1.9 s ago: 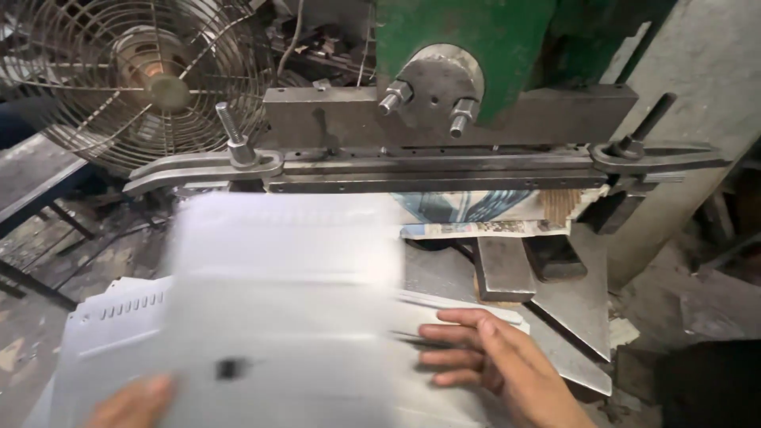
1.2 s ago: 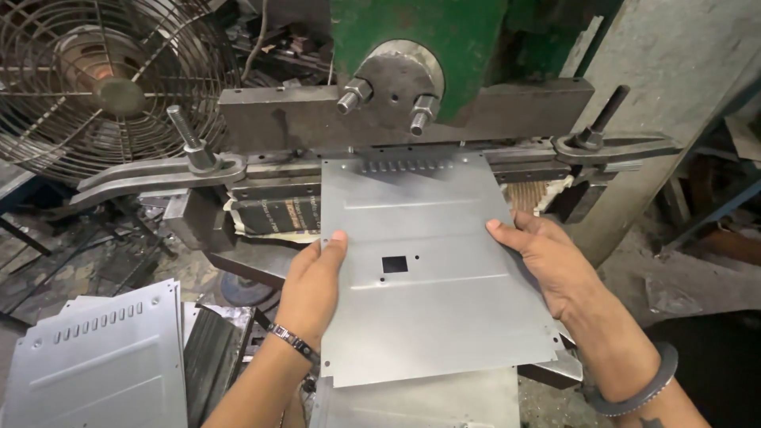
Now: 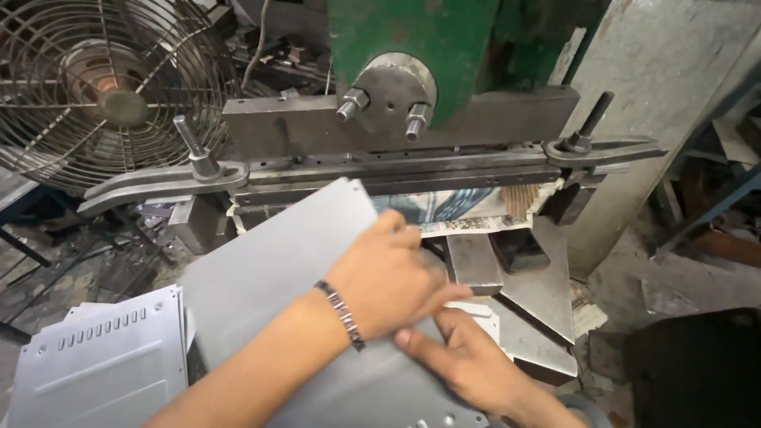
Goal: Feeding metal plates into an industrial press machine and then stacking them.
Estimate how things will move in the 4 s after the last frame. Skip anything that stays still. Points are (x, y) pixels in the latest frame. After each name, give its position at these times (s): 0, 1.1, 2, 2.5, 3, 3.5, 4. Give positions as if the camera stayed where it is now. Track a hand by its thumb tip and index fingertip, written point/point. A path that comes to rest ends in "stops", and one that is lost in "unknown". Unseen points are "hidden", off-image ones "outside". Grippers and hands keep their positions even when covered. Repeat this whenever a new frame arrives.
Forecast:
grey vented metal plate: (303, 315) (422, 276) (428, 338) (439, 392) (434, 402) stops
grey vented metal plate: (101, 363) (101, 363) (101, 363) (213, 332) (321, 303) (423, 275) (425, 280)
left hand: (451, 301)/(403, 301) (338, 230)/(344, 229) (233, 300)/(233, 288) unknown
right hand: (405, 346)/(398, 335) (490, 250)/(471, 257) (603, 331)/(590, 325) (423, 415)/(424, 381) (448, 350)/(414, 340) (490, 247)/(473, 250) (492, 249)/(479, 252)

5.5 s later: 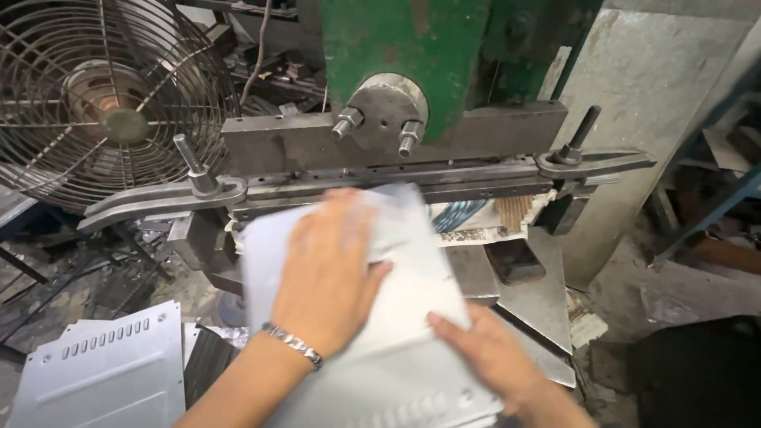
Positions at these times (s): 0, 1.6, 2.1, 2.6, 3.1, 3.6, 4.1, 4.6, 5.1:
grey vented metal plate: (369, 315) (416, 329) (421, 411) (421, 411) (421, 411) (421, 411) (421, 411) (421, 411) hidden
grey vented metal plate: (101, 374) (101, 374) (213, 356) (303, 342) (409, 287) (414, 284) (412, 279) (397, 276) (304, 366)
left hand: (395, 272)/(369, 231) (322, 308)/(327, 307) unknown
right hand: (431, 315)/(421, 314) (509, 312)/(497, 316) (556, 304)/(539, 309) (477, 306)/(425, 319) (483, 248)/(471, 253) (484, 247)/(474, 251) (490, 276)/(477, 261) (476, 286)/(456, 277) (438, 382)/(429, 371)

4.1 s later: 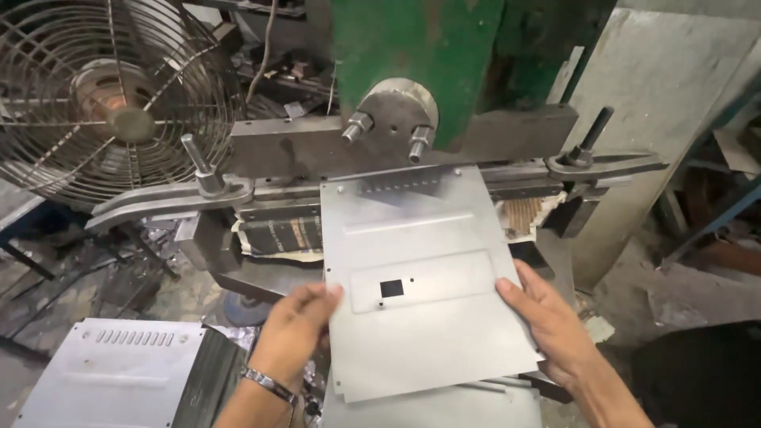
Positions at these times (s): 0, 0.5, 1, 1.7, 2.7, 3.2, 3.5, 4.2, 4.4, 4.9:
grey vented metal plate: (422, 283) (408, 280) (312, 368) (439, 286) (429, 292) outside stops
grey vented metal plate: (113, 378) (113, 378) (113, 378) (113, 378) (113, 378) (113, 378) (200, 369) (291, 360) (404, 308) (422, 302)
left hand: (335, 287)/(339, 285) (317, 246)/(327, 250) (453, 362)/(391, 330) (350, 242)/(351, 252) (359, 273)/(358, 263) (49, 326)/(57, 333) unknown
right hand: (499, 280)/(485, 265) (485, 289)/(464, 280) (444, 386)/(434, 374) (492, 263)/(471, 264) (519, 277)/(507, 273) (601, 329)/(578, 336) (554, 393)/(535, 394) (468, 384)/(432, 386) (469, 305)/(453, 302) (484, 289)/(467, 292)

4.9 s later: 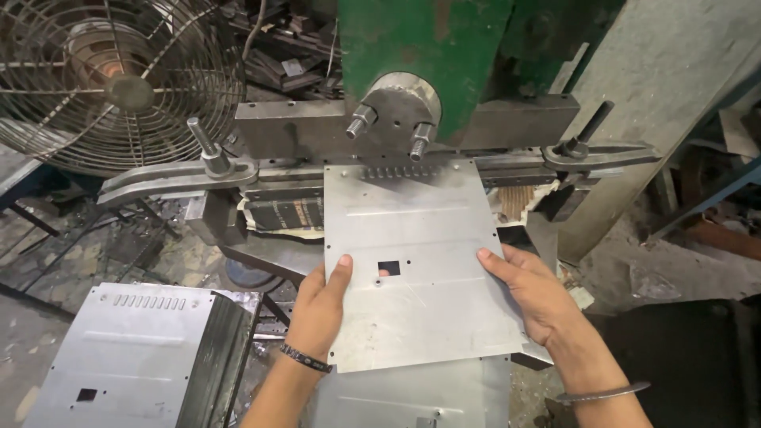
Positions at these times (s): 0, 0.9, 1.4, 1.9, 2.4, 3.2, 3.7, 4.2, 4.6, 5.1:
grey vented metal plate: (419, 264) (398, 306) (314, 333) (412, 266) (417, 266) (411, 331) (395, 381) (404, 398) (412, 384) (412, 379)
stack of bent metal plates: (414, 398) (414, 398) (414, 398) (414, 398) (414, 398) (406, 371) (402, 360) (405, 374) (418, 363) (416, 356)
left hand: (347, 257)/(366, 260) (326, 275)/(332, 284) (443, 305)/(401, 304) (344, 244)/(348, 232) (349, 242)/(353, 231) (317, 335)/(312, 304) (338, 391)/(334, 374) (339, 372)/(334, 361) (374, 329)/(373, 327) (359, 316)/(363, 324)
right hand: (481, 252)/(464, 254) (465, 335)/(456, 291) (408, 350)/(398, 332) (483, 268)/(464, 263) (488, 269)/(470, 263) (523, 355)/(521, 352) unknown

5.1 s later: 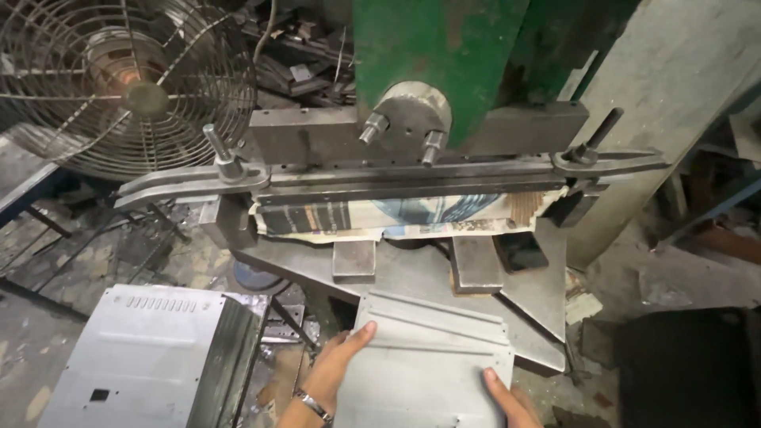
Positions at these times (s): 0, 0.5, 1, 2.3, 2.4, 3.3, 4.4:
grey vented metal plate: (422, 390) (418, 401) (416, 405) (417, 411) stops
grey vented metal plate: (140, 359) (140, 359) (140, 359) (280, 336) (291, 334) (430, 275) (438, 274)
stack of bent metal plates: (426, 366) (425, 373) (423, 375) (423, 401) stops
left hand: (367, 325)/(370, 332) (365, 327)/(376, 335) (351, 312)/(367, 317) unknown
right hand: (491, 384)/(483, 371) (498, 386)/(489, 373) (506, 364)/(488, 370) (462, 366)/(431, 361) (460, 340)/(423, 344) (493, 262)/(478, 267) (498, 262)/(490, 266)

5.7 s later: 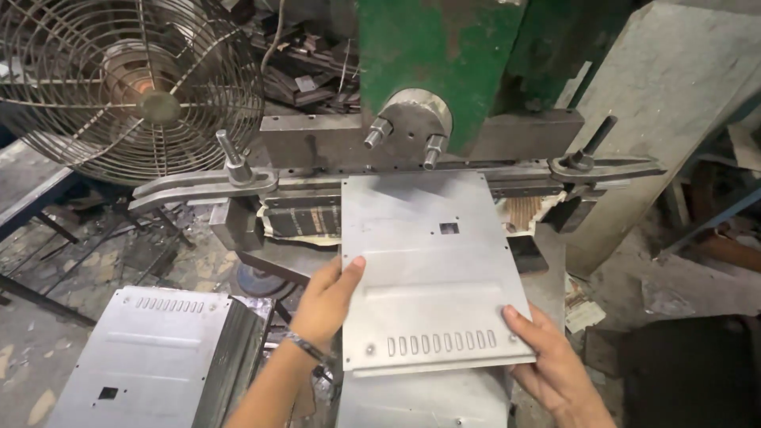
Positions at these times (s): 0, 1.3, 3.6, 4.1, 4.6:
grey vented metal plate: (430, 273) (433, 277) (411, 391) stops
grey vented metal plate: (145, 359) (145, 359) hidden (433, 270) (441, 267)
right hand: (509, 313)/(489, 300) (504, 308)/(483, 297) (476, 349)/(456, 340) (495, 248)/(483, 253) (496, 246)/(484, 252)

